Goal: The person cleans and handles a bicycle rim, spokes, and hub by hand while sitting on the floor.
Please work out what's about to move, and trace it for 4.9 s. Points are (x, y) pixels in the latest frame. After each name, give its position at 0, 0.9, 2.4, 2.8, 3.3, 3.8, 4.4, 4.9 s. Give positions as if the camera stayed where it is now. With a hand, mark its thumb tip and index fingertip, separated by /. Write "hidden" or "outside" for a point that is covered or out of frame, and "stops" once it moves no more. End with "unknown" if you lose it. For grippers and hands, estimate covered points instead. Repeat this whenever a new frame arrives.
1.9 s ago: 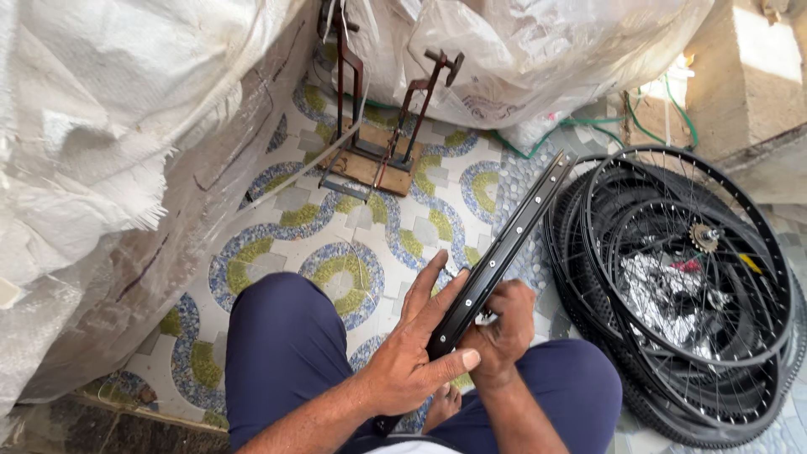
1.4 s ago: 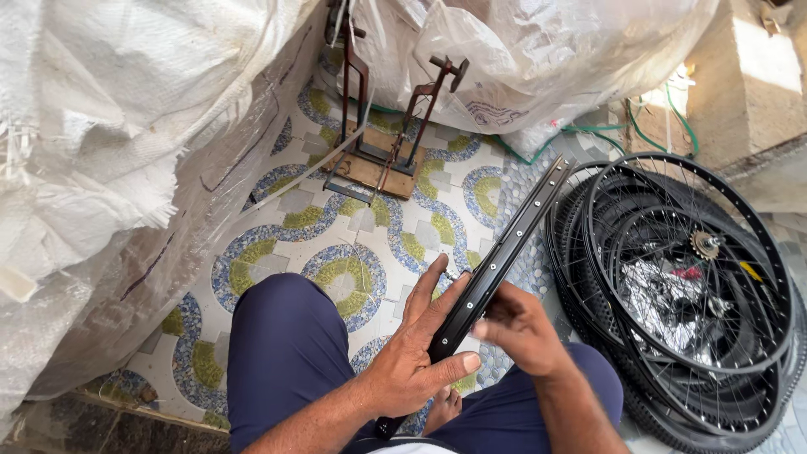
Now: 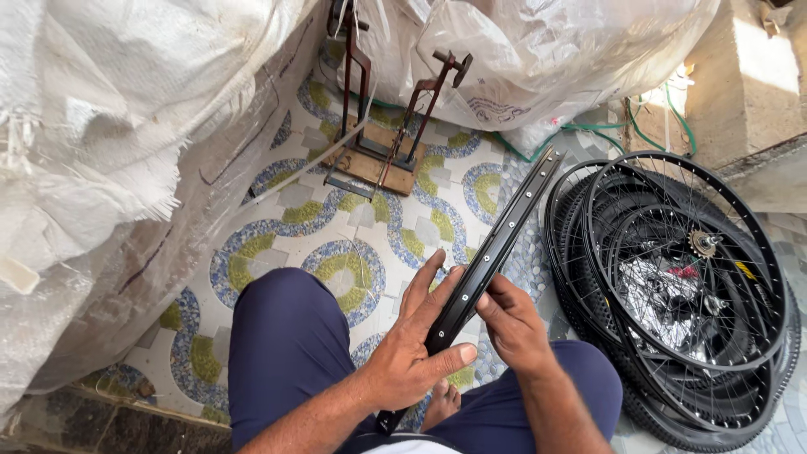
left hand: (471, 352)/(457, 271) (468, 348)/(453, 268) (468, 352)/(454, 272) (471, 356)/(460, 275) (472, 361)/(465, 278) (479, 306)/(473, 221) (464, 350)/(459, 263) (473, 348)/(460, 265)
right hand: (478, 297)/(464, 281) (466, 307)/(461, 291) (476, 292)/(457, 281) (464, 316)/(470, 283) (468, 314)/(472, 303) (484, 311)/(497, 296) (463, 301)/(470, 274) (462, 291)/(477, 273)

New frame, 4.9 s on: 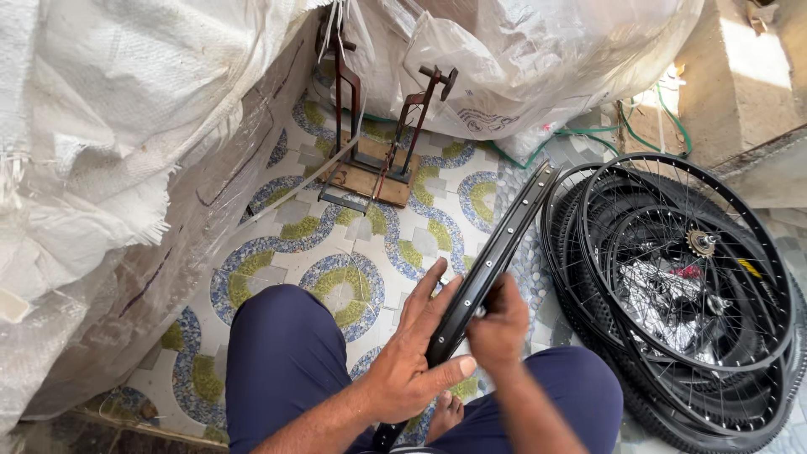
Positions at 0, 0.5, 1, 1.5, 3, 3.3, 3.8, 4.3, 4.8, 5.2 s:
left hand: (470, 360)/(454, 277) (470, 362)/(455, 278) (470, 363)/(455, 277) (470, 363)/(457, 278) (469, 361)/(457, 279) (471, 365)/(459, 281) (472, 369)/(461, 285) (486, 286)/(472, 206) (456, 364)/(447, 278) (470, 368)/(457, 281)
right hand: (460, 301)/(474, 283) (462, 298)/(476, 298) (463, 297)/(473, 293) (466, 297)/(481, 300) (464, 291)/(481, 302) (492, 319)/(482, 292) (467, 315)/(476, 292) (461, 321)/(484, 295) (473, 303)/(458, 291) (459, 308)/(483, 310)

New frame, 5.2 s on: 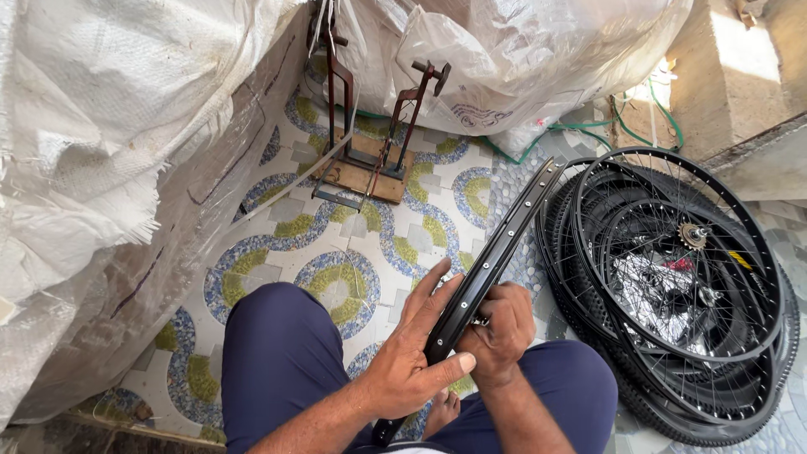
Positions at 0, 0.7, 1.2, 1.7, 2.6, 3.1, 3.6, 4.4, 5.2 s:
right hand: (458, 304)/(481, 305) (464, 310)/(480, 299) (459, 320)/(457, 293) (473, 297)/(466, 281) (469, 321)/(461, 289) (470, 310)/(473, 291) (467, 325)/(464, 290) (474, 318)/(462, 289) (484, 302)/(465, 286)

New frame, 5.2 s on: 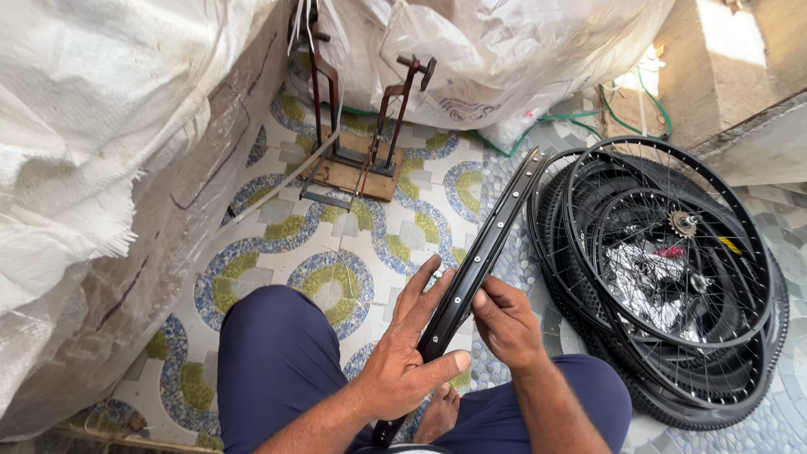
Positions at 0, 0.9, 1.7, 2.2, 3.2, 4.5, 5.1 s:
left hand: (466, 360)/(450, 274) (461, 286)/(449, 203) (449, 349)/(436, 261) (459, 350)/(449, 260) (460, 351)/(446, 263) stops
right hand: (477, 297)/(458, 281) (453, 295)/(449, 284) (442, 285)/(462, 289) (479, 306)/(454, 279) (461, 312)/(460, 280) (471, 295)/(463, 276) (475, 293)/(459, 280)

